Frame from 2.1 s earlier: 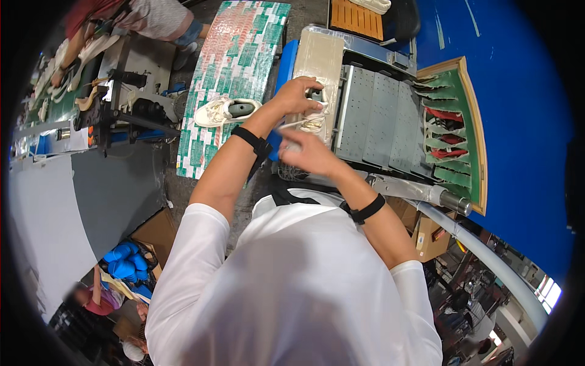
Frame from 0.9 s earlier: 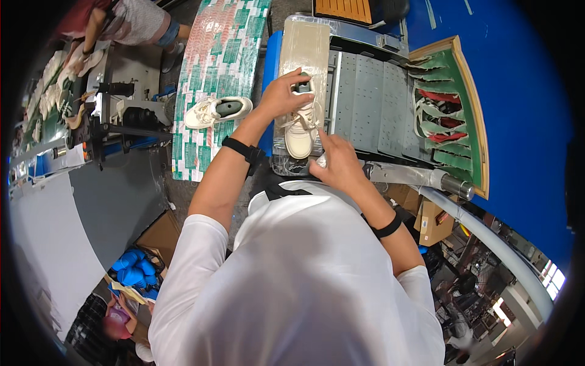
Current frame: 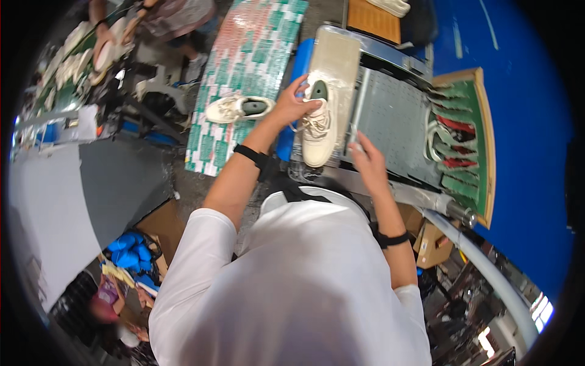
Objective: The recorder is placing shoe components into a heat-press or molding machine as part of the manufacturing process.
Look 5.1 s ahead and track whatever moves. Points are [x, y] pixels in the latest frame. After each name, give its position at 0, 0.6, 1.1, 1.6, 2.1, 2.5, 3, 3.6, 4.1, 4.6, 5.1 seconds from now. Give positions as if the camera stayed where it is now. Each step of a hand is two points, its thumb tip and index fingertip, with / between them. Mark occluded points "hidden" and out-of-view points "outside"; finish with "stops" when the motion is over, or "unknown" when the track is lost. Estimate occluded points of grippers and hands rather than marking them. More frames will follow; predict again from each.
cream sneaker on a green last: [317, 124] [331, 119] [269, 143] [230, 141] stops
pair of green and white sneakers: [436, 139] [436, 139] [436, 139] [436, 139] [431, 124] [427, 124] [417, 118] [379, 90] [252, 29] [265, 19] [265, 19]
small white-handled lace hook: [356, 146] [349, 169] [353, 175] [349, 187] [393, 212] [392, 210] [387, 213] [382, 206] [379, 206] [378, 208] [375, 201]
left hand: [322, 101]/[309, 78] [349, 121]/[316, 91] [268, 148]/[273, 119] [281, 137]/[284, 122] [421, 159]/[433, 137] [420, 157]/[431, 145] [413, 154]/[423, 145] [374, 101]/[380, 80] [268, 31]/[265, 18] [318, 77]/[313, 65] [363, 145]/[368, 135]
right hand: [351, 149]/[355, 135] [342, 169]/[349, 158] [346, 173]/[352, 163] [341, 191]/[348, 177] [389, 213]/[395, 203] [387, 212]/[392, 204] [382, 212]/[386, 210] [384, 197]/[383, 191] [382, 198]/[380, 192] [378, 197]/[379, 192] [371, 201]/[372, 196]

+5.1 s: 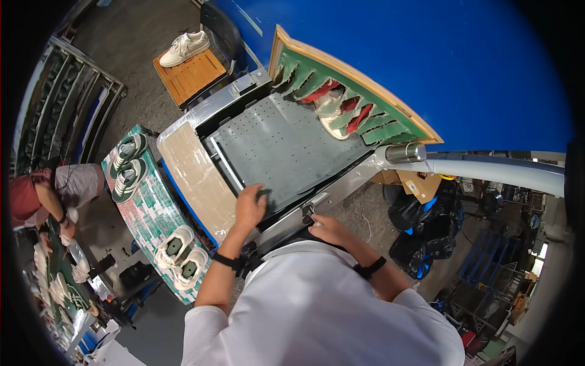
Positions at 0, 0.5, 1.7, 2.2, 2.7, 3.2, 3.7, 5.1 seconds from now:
cream sneaker on a green last: [333, 117] [331, 112] [245, 194] [213, 237] [212, 241] [215, 239] [211, 244] [216, 230]
small white-handled lace hook: [316, 223] hidden [331, 218] [270, 232] [269, 240] [258, 239] [267, 240] [226, 261]
left hand: [264, 197]/[261, 185] [351, 119]/[323, 107] [260, 190]/[243, 179] [218, 227]/[201, 221] [217, 221]/[214, 221] [221, 222]/[215, 223] [222, 226]/[218, 225] [216, 209]/[203, 188]
right hand: [311, 229]/[312, 220] [353, 221]/[348, 213] [331, 215]/[326, 209] [265, 243]/[260, 219] [263, 251]/[260, 226] [254, 250]/[248, 224] [263, 252]/[258, 226] [227, 276]/[215, 254]

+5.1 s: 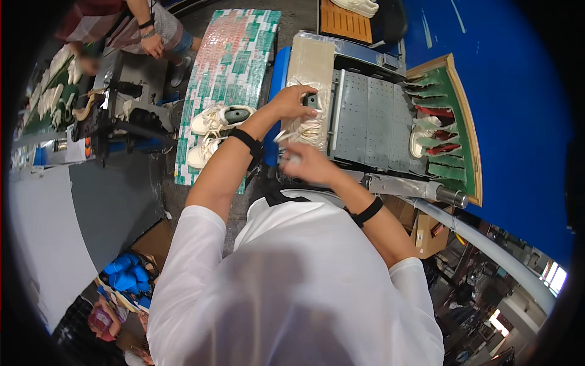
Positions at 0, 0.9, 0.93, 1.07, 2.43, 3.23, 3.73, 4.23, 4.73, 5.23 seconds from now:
cream sneaker on a green last: [310, 126] [304, 135] [304, 135] [307, 134] [305, 135] [294, 125] [261, 91] [238, 68] stops
cream sneaker on a green last: [422, 135] [422, 135] [422, 135] [422, 135] [422, 135] [422, 135] [422, 135] [422, 135] [469, 111] [368, 112]
small white-handled lace hook: [292, 157] [349, 186] [346, 181] [323, 162] [330, 169] [339, 151] [346, 177] [357, 190] [377, 194] [347, 173]
left hand: [314, 115]/[316, 93] [320, 114]/[314, 91] [320, 114]/[314, 91] [320, 114]/[315, 91] [319, 114]/[314, 92] [285, 109]/[284, 90] [265, 94]/[255, 72] [314, 91]/[312, 73] [395, 123]/[388, 112] [312, 136]/[297, 119]
right hand: [284, 170]/[282, 146] [342, 190]/[351, 162] [337, 185]/[347, 155] [317, 166]/[327, 134] [320, 174]/[322, 145] [329, 156]/[337, 132] [339, 180]/[346, 164] [349, 191]/[356, 175] [371, 195]/[376, 183] [341, 176]/[345, 156]

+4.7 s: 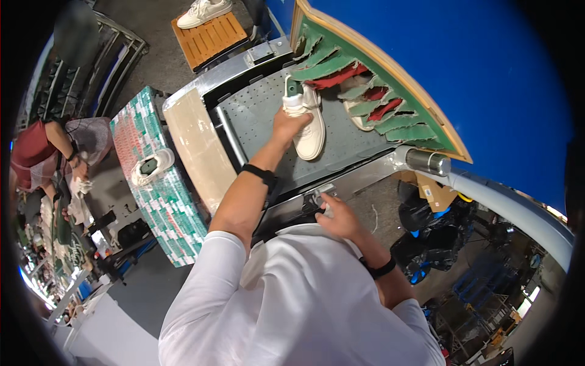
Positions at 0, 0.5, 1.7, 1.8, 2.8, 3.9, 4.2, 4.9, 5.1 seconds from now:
cream sneaker on a green last: [304, 119] [214, 197] [200, 211] [201, 209] [210, 208] [217, 200] [217, 200] [219, 193] [215, 197]
small white-handled lace hook: [326, 210] [275, 214] [223, 207] [222, 210] [244, 217] [245, 209] [243, 215] [226, 223] [240, 213]
left hand: [311, 116]/[300, 105] [231, 193]/[214, 183] [214, 176]/[201, 151] [215, 176]/[204, 151] [220, 175]/[206, 152] [222, 173]/[208, 151] [221, 174]/[209, 150] [222, 174]/[208, 150] [210, 176]/[198, 151]
right hand: [317, 217]/[323, 194] [269, 222]/[267, 196] [216, 221]/[216, 197] [213, 223]/[215, 201] [239, 224]/[233, 194] [237, 216]/[233, 189] [238, 221]/[232, 193] [223, 231]/[217, 203] [236, 222]/[227, 198]

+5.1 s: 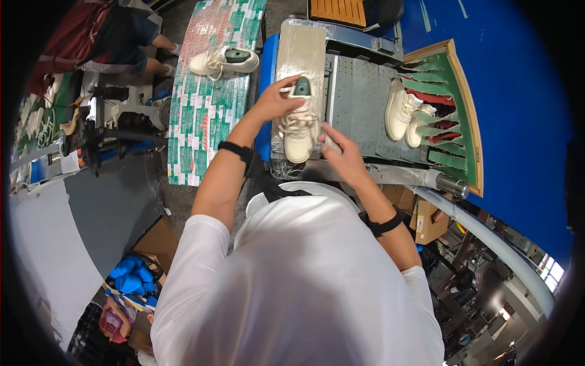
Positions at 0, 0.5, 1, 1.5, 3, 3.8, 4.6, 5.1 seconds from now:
cream sneaker on a green last: [300, 122] [270, 110] [222, 91] [222, 91] [222, 91] [222, 91] hidden hidden
cream sneaker on a green last: [399, 110] [399, 110] [399, 110] [401, 104] [304, 137] [299, 131] stops
small white-handled lace hook: [331, 145] [348, 162] [348, 178] [376, 198] [332, 176] [304, 151] [334, 180] [320, 173]
left hand: [304, 102]/[300, 77] [274, 102]/[264, 92] [286, 93]/[285, 77] [396, 118]/[377, 86] [303, 122]/[298, 120] [310, 110]/[309, 94] [312, 116]/[310, 94] [312, 117]/[309, 94]
right hand: [324, 151]/[322, 127] [342, 161]/[345, 152] [341, 180]/[346, 165] [368, 198]/[375, 184] [322, 182]/[328, 161] [297, 157]/[303, 128] [325, 184]/[333, 154] [314, 175]/[321, 144]

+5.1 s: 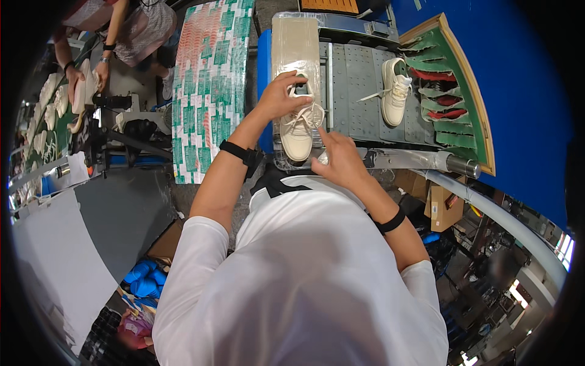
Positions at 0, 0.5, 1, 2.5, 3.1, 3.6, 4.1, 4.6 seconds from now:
cream sneaker on a green last: [297, 122] [299, 119] [261, 112] [214, 70] stops
cream sneaker on a green last: [395, 92] [395, 92] [395, 92] [307, 103] [308, 101] [308, 105] stops
small white-handled lace hook: [323, 157] [307, 144] [346, 152] [352, 153] [310, 126] [328, 121] [340, 134] [329, 131]
left hand: [310, 102]/[305, 80] [307, 101]/[304, 80] [255, 98]/[254, 94] [311, 110]/[294, 91] [308, 87]/[309, 63] [317, 92]/[311, 67] [317, 86]/[311, 66] [316, 84]/[311, 67]
right hand: [316, 160]/[321, 129] [299, 153]/[300, 125] [337, 153]/[342, 136] [344, 159]/[347, 136] [303, 130]/[308, 99] [316, 126]/[323, 99] [328, 137]/[337, 108] [322, 136]/[330, 108]

